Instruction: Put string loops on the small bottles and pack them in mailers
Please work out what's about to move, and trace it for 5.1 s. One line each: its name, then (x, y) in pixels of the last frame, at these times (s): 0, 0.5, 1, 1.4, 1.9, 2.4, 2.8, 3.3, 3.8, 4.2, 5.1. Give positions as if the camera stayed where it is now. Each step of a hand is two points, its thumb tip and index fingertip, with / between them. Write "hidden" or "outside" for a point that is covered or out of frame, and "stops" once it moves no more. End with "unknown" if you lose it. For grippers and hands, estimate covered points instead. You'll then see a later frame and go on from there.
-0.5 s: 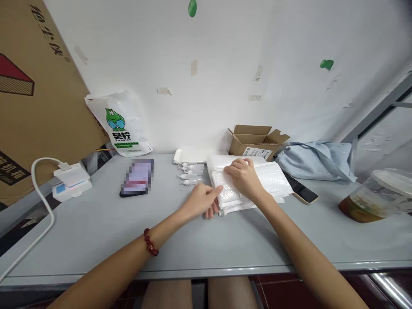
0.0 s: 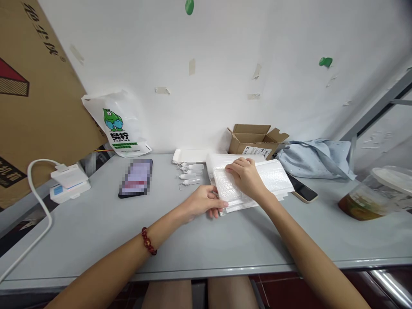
white bubble mailer: (205, 155) (205, 155) (205, 155) (206, 156) (205, 147) (203, 153) (225, 156) (232, 162) (239, 170) (243, 176) (248, 172)
left hand: (231, 204)/(224, 200) (229, 194)/(225, 199) (185, 161)/(188, 163) (201, 162)/(203, 162) (196, 144)/(198, 147) (204, 166)/(207, 165) (190, 156)/(189, 151) (201, 166)/(201, 162) (211, 172)/(211, 172) (210, 173)/(208, 176) (186, 179)/(183, 181)
right hand: (229, 168)/(225, 172) (230, 167)/(226, 171) (228, 168)/(227, 168) (229, 167)/(227, 170) (230, 166)/(228, 167) (226, 168)/(217, 157) (238, 166)/(224, 156) (219, 178)/(215, 159) (217, 185)/(218, 157) (218, 187)/(219, 159) (227, 172)/(226, 159)

